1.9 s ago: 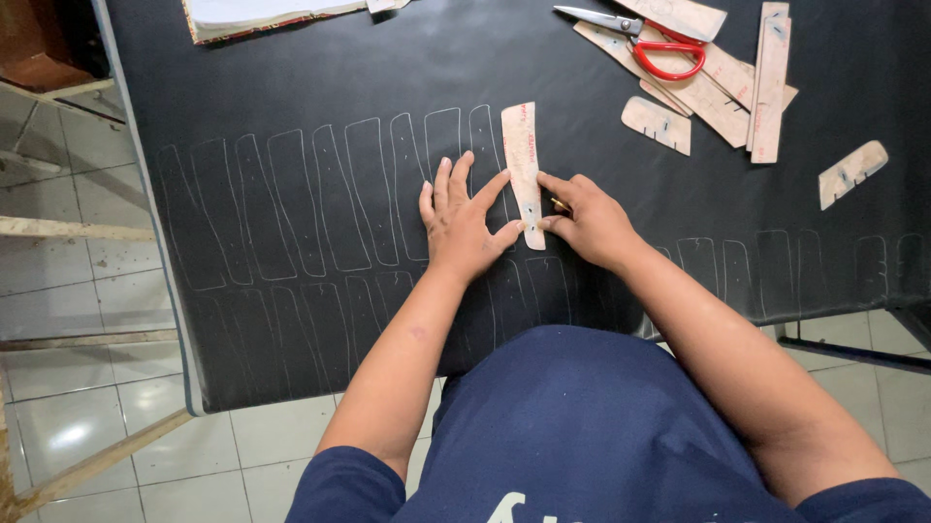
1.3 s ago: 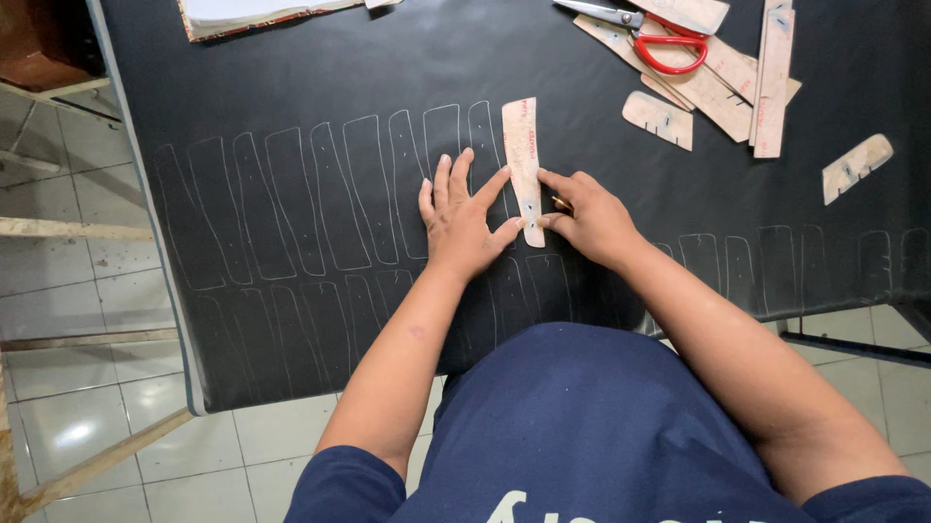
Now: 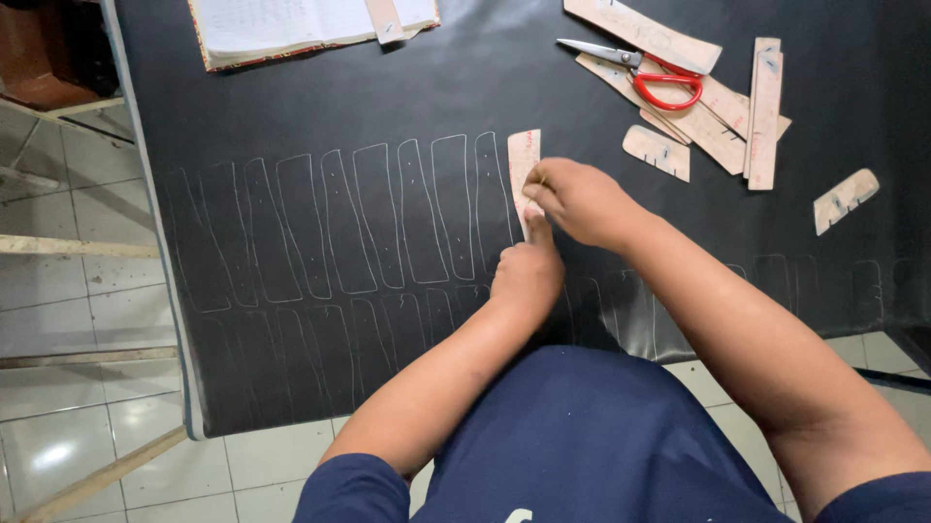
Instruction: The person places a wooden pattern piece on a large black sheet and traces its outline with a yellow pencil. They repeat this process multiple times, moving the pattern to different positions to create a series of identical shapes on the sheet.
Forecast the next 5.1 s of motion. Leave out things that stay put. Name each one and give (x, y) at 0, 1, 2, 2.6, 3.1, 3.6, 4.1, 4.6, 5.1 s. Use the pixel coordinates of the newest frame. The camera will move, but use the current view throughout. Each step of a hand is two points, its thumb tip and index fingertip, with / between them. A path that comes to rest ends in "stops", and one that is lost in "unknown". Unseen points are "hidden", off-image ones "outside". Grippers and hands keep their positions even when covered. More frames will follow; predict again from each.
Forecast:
tapered wooden pattern piece: (525, 186) (530, 197) (532, 201) (532, 200) (532, 201) (532, 201) (531, 202) (489, 170) (558, 199)
yellow pencil: (528, 189) (534, 128) (565, 273) (540, 261) (546, 217) (546, 241) (545, 251) (605, 219) (592, 228)
left hand: (543, 254)/(526, 215) (542, 247)/(539, 225) (533, 254)/(534, 204) (515, 210)/(530, 211) (518, 213)/(527, 212) (523, 217)/(526, 211) (544, 229)/(529, 192) (477, 197)/(466, 184) (542, 233)/(537, 186)
right hand: (529, 193)/(531, 189) (529, 135)/(530, 131) (562, 282)/(560, 273) (541, 267)/(537, 262) (547, 217)/(547, 209) (549, 249)/(546, 243) (552, 258)/(553, 253) (597, 225)/(584, 223) (575, 243)/(574, 243)

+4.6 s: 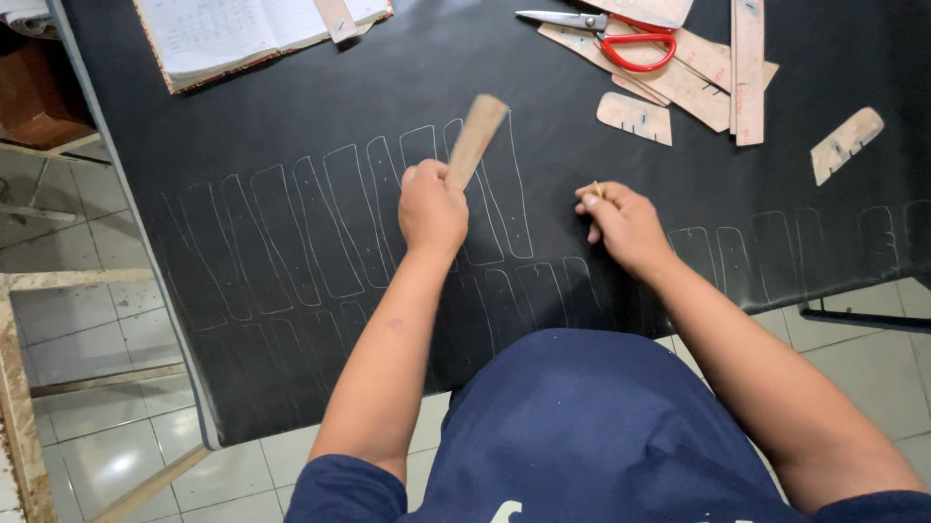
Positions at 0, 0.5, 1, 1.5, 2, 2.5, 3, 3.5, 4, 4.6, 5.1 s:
tapered wooden pattern piece: (470, 153) (545, 174) (547, 183) (546, 183) (546, 183) (545, 182) (545, 185) (545, 184) (543, 160) (549, 185) (548, 180)
yellow pencil: (596, 189) (583, 200) (578, 202) (573, 207) (573, 207) (574, 206) (574, 208) (575, 205) (537, 192) (534, 118) (550, 105)
left hand: (461, 182)/(449, 170) (531, 211)/(520, 163) (537, 235)/(529, 190) (536, 235)/(528, 191) (537, 235)/(528, 192) (536, 234)/(529, 192) (538, 235)/(530, 194) (544, 245)/(552, 231) (559, 251)/(549, 214) (557, 239)/(555, 233) (552, 238)/(552, 228)
right hand: (588, 196)/(576, 195) (566, 218)/(567, 218) (565, 229)/(564, 190) (568, 228)/(560, 191) (573, 226)/(559, 189) (572, 226)/(559, 189) (572, 228)/(560, 192) (571, 229)/(561, 193) (536, 194)/(540, 192) (532, 118)/(534, 113) (550, 106)/(551, 101)

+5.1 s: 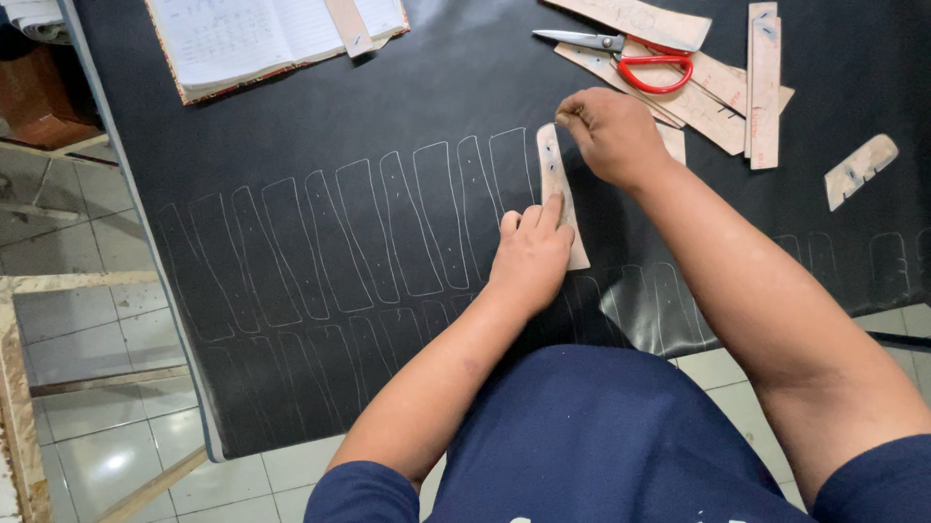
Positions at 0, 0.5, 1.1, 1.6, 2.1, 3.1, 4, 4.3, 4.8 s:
tapered wooden pattern piece: (557, 192) (561, 191) (559, 196) (559, 196) (563, 199) (561, 201) (552, 220) (554, 228) (552, 208)
yellow pencil: (561, 118) (594, 248) (588, 269) (567, 252) (580, 165) (600, 133) (555, 150) (543, 155) (557, 127)
red-handled scissors: (623, 52) (623, 52) (623, 52) (623, 52) (623, 52) (623, 52) outside stops
small notched pattern piece: (671, 144) (671, 144) (671, 144) (671, 144) (671, 144) (671, 144) (670, 17) (678, 26) (678, 26)
long curved pattern piece: (636, 20) (636, 20) (636, 20) (636, 20) (636, 20) (636, 20) outside outside outside
straight stacked pattern strips: (762, 87) (762, 87) (762, 87) (762, 87) (762, 87) (762, 87) outside outside outside
wide long notched pattern piece: (704, 112) (704, 112) (704, 112) (704, 112) (704, 112) (704, 112) outside outside outside
flat angled pattern piece: (723, 83) (723, 83) (723, 83) (723, 83) (723, 83) (723, 83) outside outside outside
narrow pointed pattern piece: (602, 68) (602, 68) (602, 68) (602, 68) (602, 68) (602, 68) (617, 11) stops
left hand: (560, 250)/(561, 240) (563, 259)/(564, 228) (548, 229)/(560, 214) (540, 216)/(560, 212) (553, 230)/(557, 218) (548, 236)/(555, 215) (543, 249)/(542, 208) (544, 245)/(540, 200) (549, 221)/(539, 175)
right hand: (562, 119)/(563, 114) (599, 256)/(595, 249) (593, 275)/(590, 268) (567, 257)/(566, 251) (585, 169)/(584, 162) (600, 137)/(593, 132) (653, 50)/(658, 8) (534, 181)/(537, 146) (550, 166)/(557, 128)

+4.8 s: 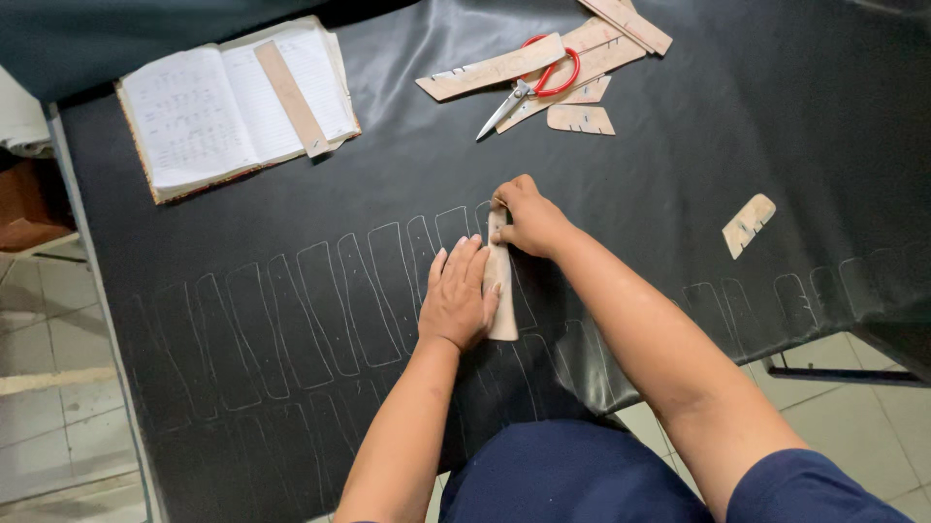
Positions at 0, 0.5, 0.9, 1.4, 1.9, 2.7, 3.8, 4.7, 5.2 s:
tapered wooden pattern piece: (500, 275) (546, 202) (522, 247) (519, 253) (520, 252) (516, 254) (517, 242) (524, 247) (525, 247)
yellow pencil: (498, 205) (632, 200) (593, 235) (555, 268) (559, 266) (554, 273) (506, 245) (527, 186) (561, 306)
left hand: (498, 286)/(485, 246) (490, 283)/(472, 242) (490, 289)/(478, 248) (523, 300)/(502, 258) (527, 300)/(504, 257) (521, 301)/(501, 257) (539, 296)/(531, 278) (526, 289)/(527, 258) (526, 293)/(525, 258)
right hand: (495, 238)/(498, 206) (602, 208)/(606, 201) (544, 320)/(540, 303) (544, 292)/(537, 253) (545, 292)/(536, 252) (539, 296)/(532, 257) (506, 245)/(506, 243) (528, 190)/(528, 184) (563, 311)/(560, 307)

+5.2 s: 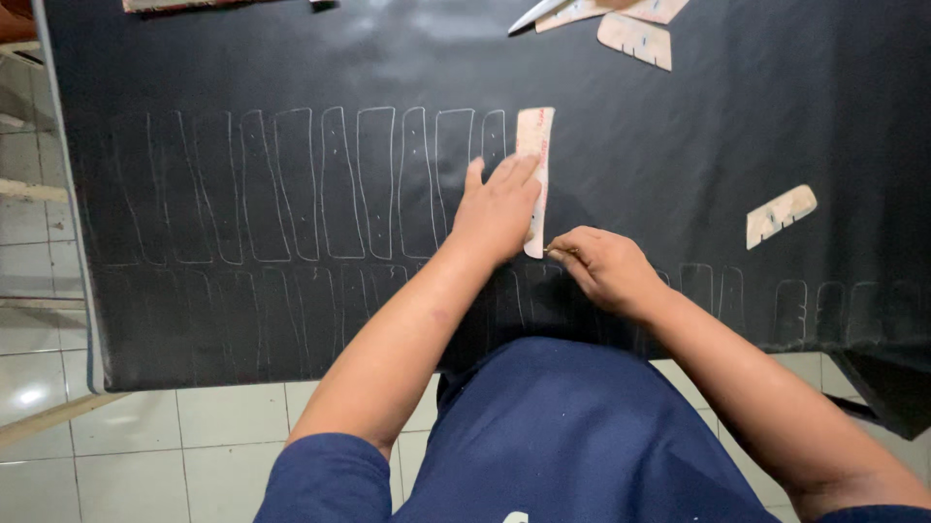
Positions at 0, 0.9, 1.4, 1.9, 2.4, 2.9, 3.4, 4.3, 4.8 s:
tapered wooden pattern piece: (537, 177) (537, 178) (535, 177) (533, 180) (526, 171) (570, 196) (569, 180) (563, 182) (562, 182)
yellow pencil: (554, 250) (534, 223) (548, 201) (549, 228) (582, 227) (638, 198) (595, 207) (587, 218) (585, 219)
left hand: (522, 228)/(533, 189) (518, 189)/(530, 190) (525, 193)/(526, 191) (520, 193)/(526, 191) (536, 207)/(516, 167) (514, 179)/(518, 173) (543, 231)/(544, 176) (543, 231)/(547, 176) (542, 232)/(545, 185)
right hand: (555, 255)/(553, 251) (532, 228)/(532, 224) (546, 200)/(549, 196) (547, 230)/(546, 224) (589, 228)/(584, 232) (631, 204)/(609, 209) (575, 220)/(586, 206) (580, 234)/(576, 197) (577, 238)/(574, 198)

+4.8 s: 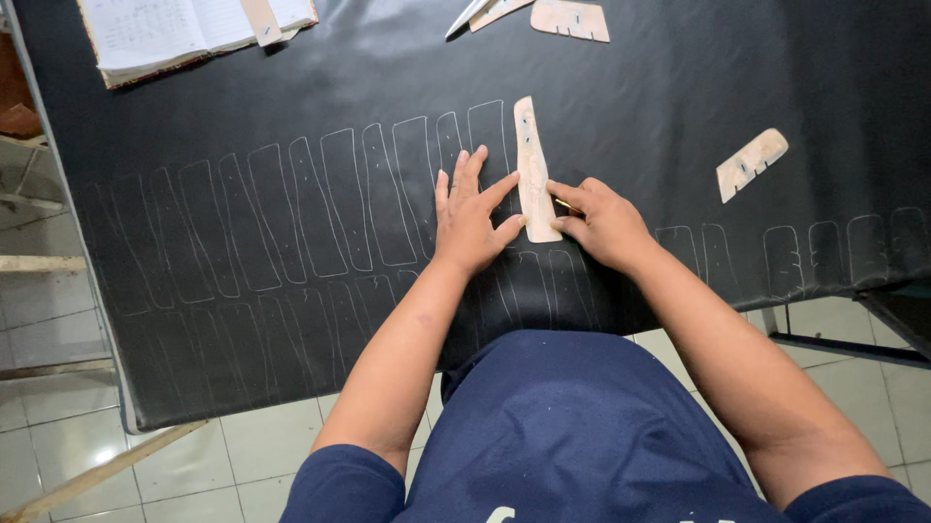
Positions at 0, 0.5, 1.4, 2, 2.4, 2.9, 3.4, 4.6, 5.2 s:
yellow pencil: (563, 203) (562, 195) (521, 110) (546, 129) (576, 234) (553, 245) (530, 188) (544, 123) (556, 167)
left hand: (522, 223)/(517, 177) (530, 221)/(537, 199) (548, 221)/(540, 193) (537, 219)/(539, 204) (542, 227)/(541, 188) (530, 200)/(539, 191) (513, 189)/(536, 179) (528, 210)/(533, 189) (531, 205)/(516, 153)
right hand: (558, 223)/(548, 185) (556, 209)/(550, 181) (520, 103)/(522, 101) (547, 132)/(549, 128) (576, 240)/(576, 235) (554, 250)/(553, 243) (532, 193)/(530, 189) (549, 127)/(548, 124) (538, 174)/(538, 169)

